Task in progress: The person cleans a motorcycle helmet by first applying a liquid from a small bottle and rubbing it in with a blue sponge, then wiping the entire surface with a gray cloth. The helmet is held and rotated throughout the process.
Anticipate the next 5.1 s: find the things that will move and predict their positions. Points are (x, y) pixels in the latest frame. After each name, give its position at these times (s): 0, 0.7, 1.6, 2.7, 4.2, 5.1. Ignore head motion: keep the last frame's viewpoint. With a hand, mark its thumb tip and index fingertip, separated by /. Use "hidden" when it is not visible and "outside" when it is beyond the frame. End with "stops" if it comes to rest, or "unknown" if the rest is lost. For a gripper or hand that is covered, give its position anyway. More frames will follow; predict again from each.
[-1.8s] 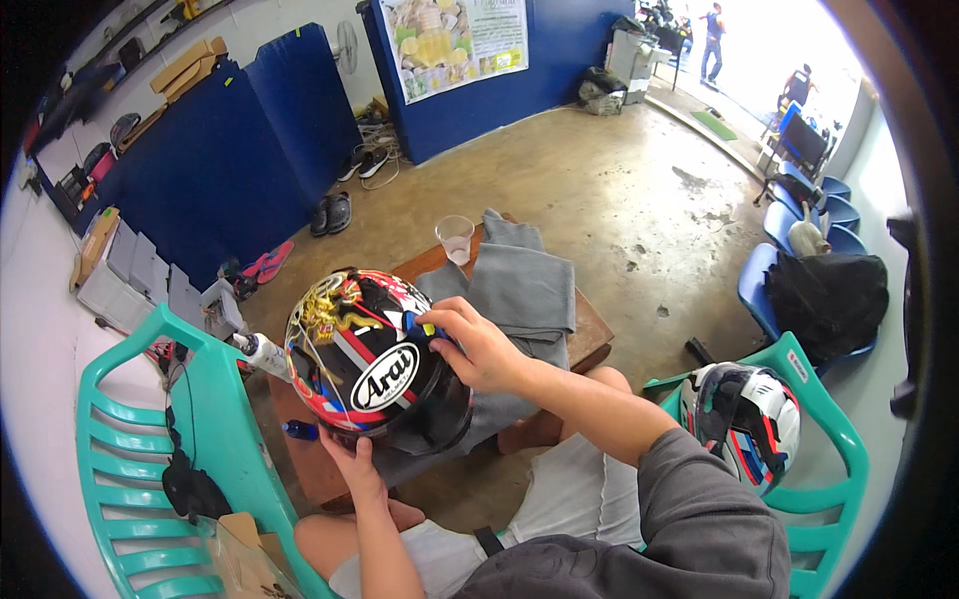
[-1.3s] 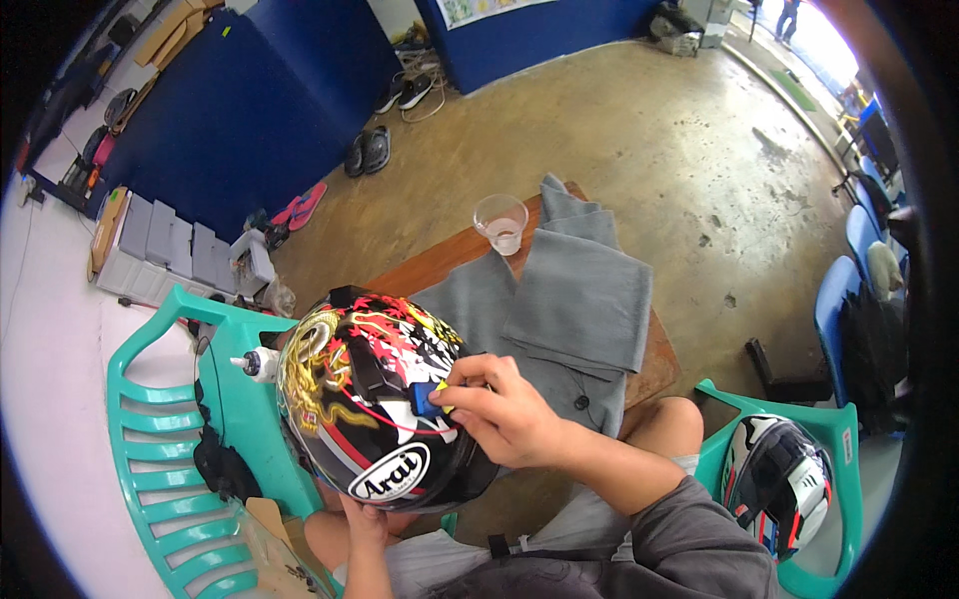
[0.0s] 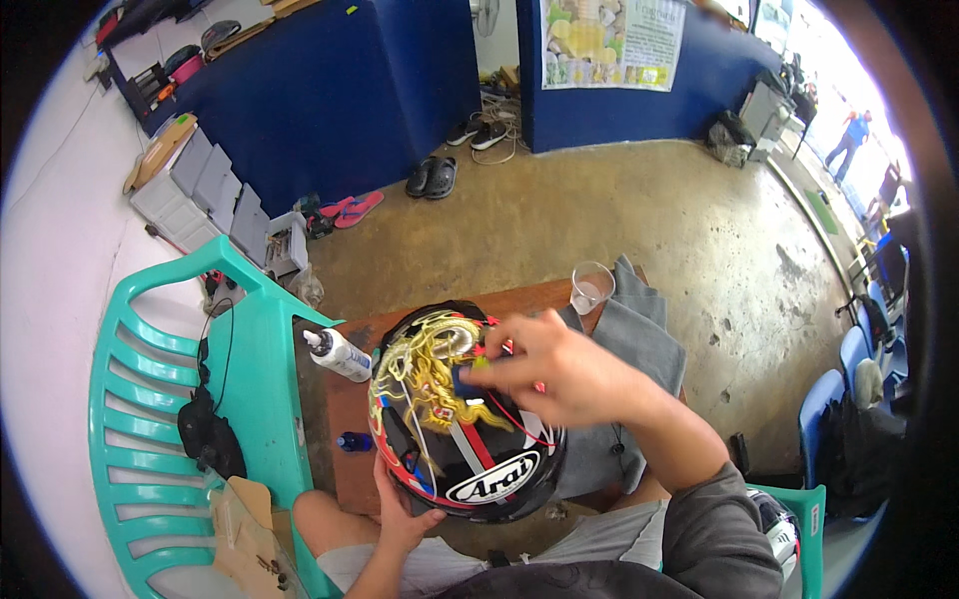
red, black and gold Arai helmet: (466, 412) (480, 416) (480, 410) (485, 405) (473, 402) (471, 406)
blue applicator sponge: (472, 376) (401, 375) hidden (479, 311) (449, 469) (435, 470)
left hand: (444, 511)/(387, 444) (479, 498)/(408, 439) (476, 495)/(403, 433) (481, 491)/(408, 433) (460, 501)/(401, 436) (461, 503)/(404, 442)
right hand: (515, 386)/(470, 377) (424, 402)/(429, 384) (400, 394)/(406, 377) (486, 329)/(490, 303) (454, 501)/(447, 478) (445, 490)/(434, 472)

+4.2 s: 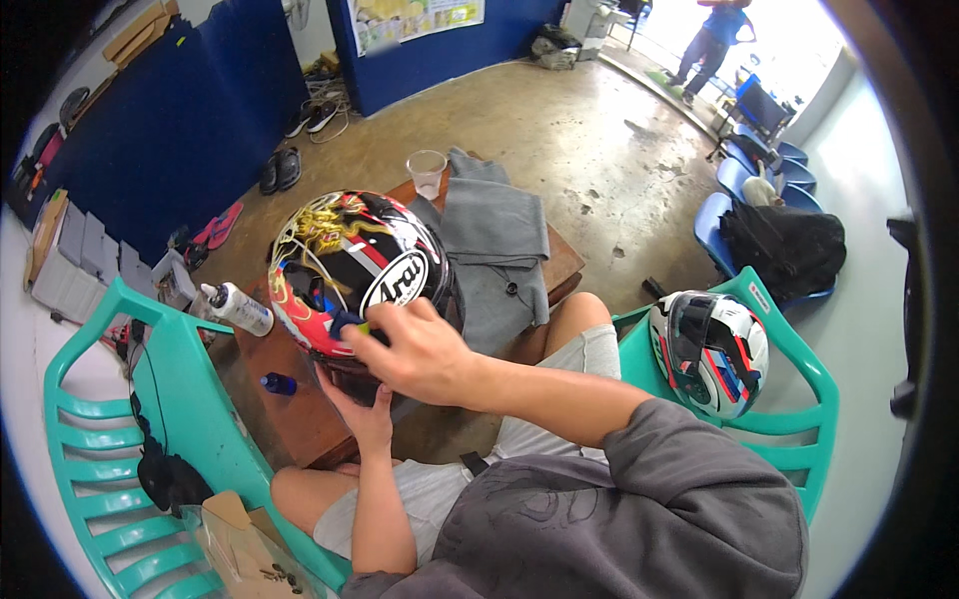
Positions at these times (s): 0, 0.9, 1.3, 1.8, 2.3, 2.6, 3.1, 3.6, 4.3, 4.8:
blue applicator sponge: (352, 326) (340, 330) (425, 224) (407, 199) (347, 355) (347, 279) (334, 204) (313, 305) (357, 184) (393, 222)
left hand: (391, 386)/(318, 359) (394, 388)/(323, 363) (394, 383)/(322, 361) (395, 382)/(324, 360) (401, 380)/(328, 357) (402, 377)/(327, 356) (404, 377)/(330, 356) (406, 374)/(338, 353) (400, 376)/(329, 355) (396, 381)/(324, 360)
right hand: (373, 363)/(353, 332) (359, 353)/(338, 327) (426, 235)/(423, 213) (412, 206)/(408, 196) (370, 370)/(345, 355) (369, 294)/(348, 276) (340, 213)/(334, 198) (314, 357)/(304, 338) (367, 192)/(365, 183) (415, 231)/(388, 211)

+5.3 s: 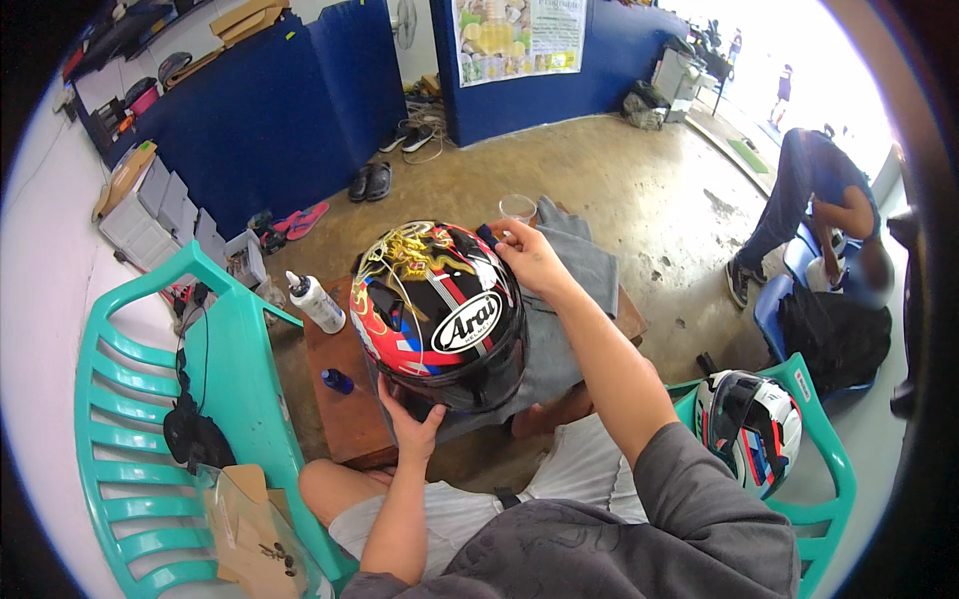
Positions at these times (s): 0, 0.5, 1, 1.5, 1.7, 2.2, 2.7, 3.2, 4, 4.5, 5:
red, black and gold Arai helmet: (437, 319) (438, 317) (430, 323) (397, 364) (403, 358) (432, 327) (444, 324) (442, 316) stops
blue applicator sponge: (490, 237) (508, 268) (498, 224) (516, 210) (504, 194) (440, 203) (370, 261) (528, 367) (496, 451) (391, 420) (390, 418)
left hand: (444, 406)/(381, 371) (440, 410)/(375, 376) (427, 425)/(370, 397) (425, 459)/(411, 433) (431, 453)/(418, 424) (441, 427)/(399, 403) (460, 405)/(391, 374) (439, 410)/(389, 382) (475, 445)/(466, 440) (344, 403)/(345, 407) (339, 411)/(338, 405)
right hand: (493, 245)/(485, 227) (510, 284)/(504, 258) (483, 252)/(472, 233) (493, 279)/(478, 257) (477, 254)/(460, 235) (442, 232)/(422, 223) (400, 253)/(384, 248) (533, 377)/(522, 343) (519, 443)/(504, 446) (486, 444)/(477, 450) (608, 279)/(615, 285)

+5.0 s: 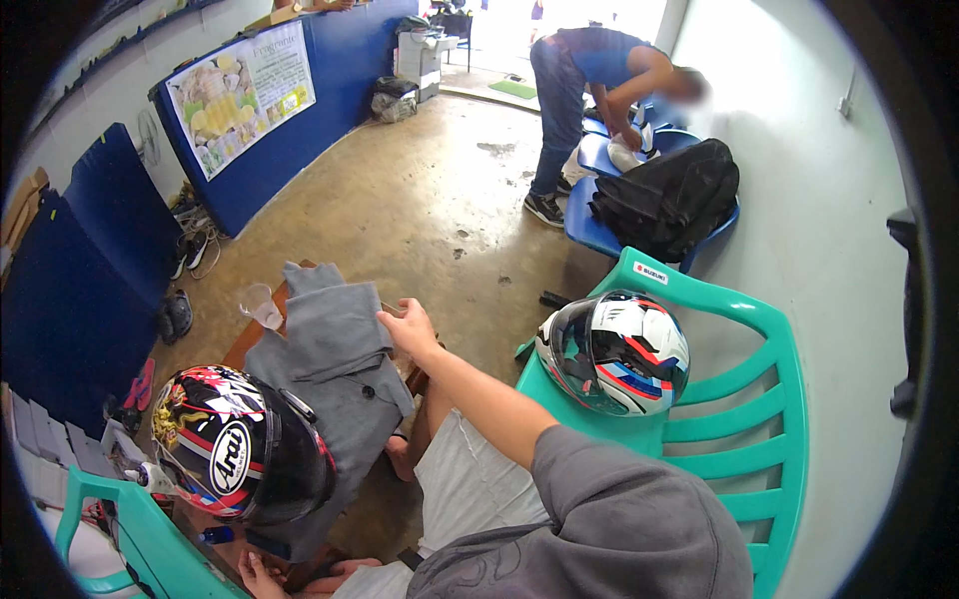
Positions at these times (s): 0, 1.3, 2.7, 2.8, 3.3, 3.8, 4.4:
gray microfiber cloth: (336, 329) (320, 456) (137, 254) (140, 250) (138, 258) (107, 251) (142, 323)
left hand: (246, 553)/(245, 547) (323, 568)/(302, 474) unknown
right hand: (376, 309)/(391, 306) (368, 537)/(300, 497) (292, 59)/(302, 35) (315, 55)/(328, 32) (297, 45)/(328, 22) outside (119, 368)/(140, 346)

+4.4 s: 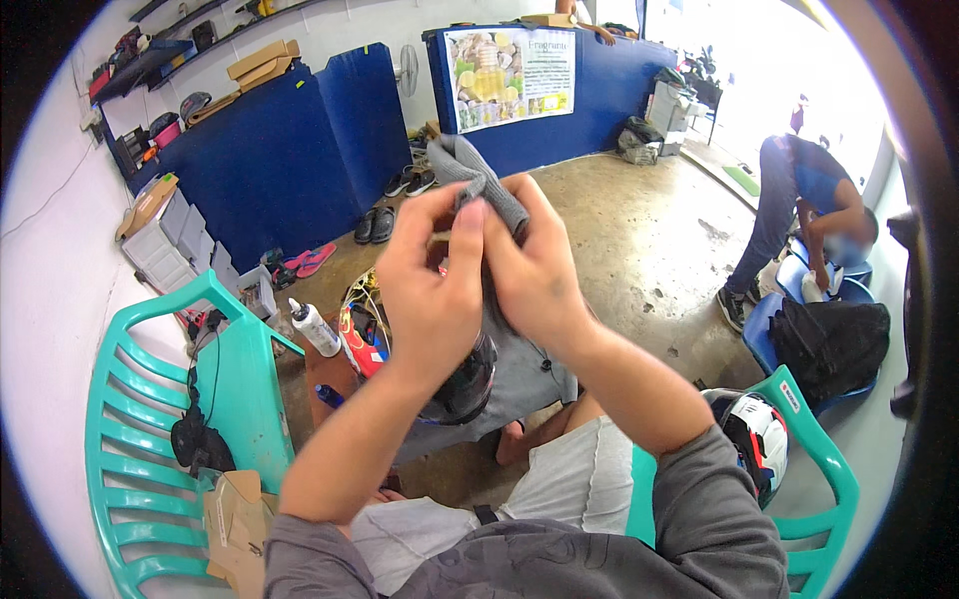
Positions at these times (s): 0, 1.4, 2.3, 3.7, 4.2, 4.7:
gray microfiber cloth: (477, 195) (653, 277) (655, 188) (670, 258) (614, 270) (569, 283)
left hand: (471, 213)/(467, 193) outside/(524, 594) outside/(501, 596) (376, 407)/(391, 406) (412, 429)/(436, 423) (411, 430)/(429, 426)
right hand: (465, 206)/(475, 206) (658, 241)/(654, 234) (689, 144)/(680, 130) (704, 231)/(691, 232) (657, 228)/(635, 225) (620, 251)/(596, 248)

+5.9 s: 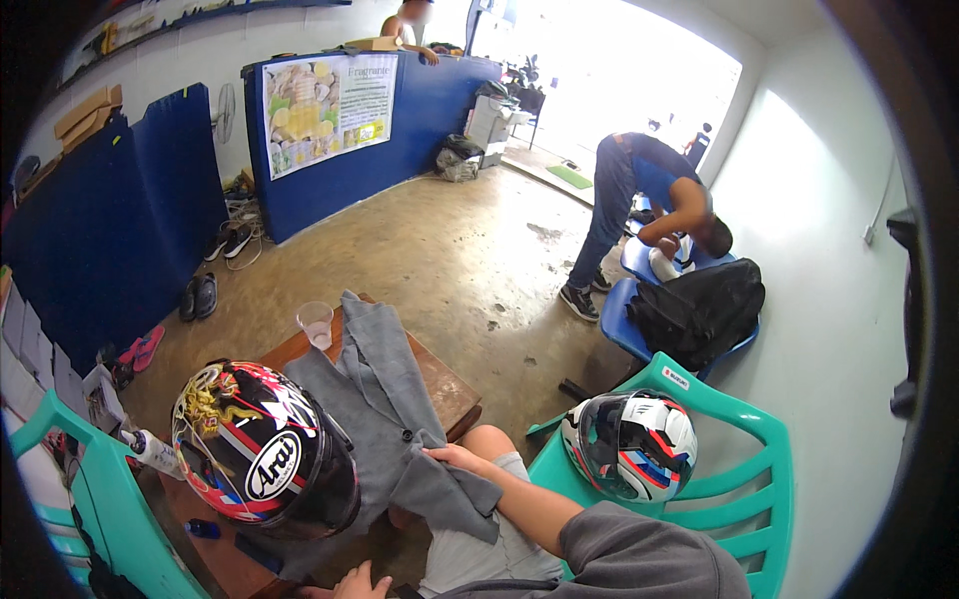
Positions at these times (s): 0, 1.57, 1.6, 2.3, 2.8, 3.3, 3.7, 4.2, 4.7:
gray microfiber cloth: (447, 491) (356, 300) (331, 305) (219, 373) (276, 461) (244, 402) (227, 424) (265, 443) (318, 411)
left hand: (391, 576)/(367, 561) (392, 550)/(381, 534) (387, 546)/(377, 530) (359, 524)/(274, 521) (366, 524)/(274, 518) (358, 522)/(270, 517) (360, 526)/(278, 517) (349, 535)/(285, 522) (343, 527)/(284, 513)
right hand: (420, 448)/(409, 456) (348, 271)/(344, 282) (314, 268)/(316, 278) (228, 407)/(200, 364) (338, 535)/(241, 509) (203, 398)/(184, 375) (212, 472)/(180, 401) (247, 481)/(239, 393) (287, 380)/(280, 360)

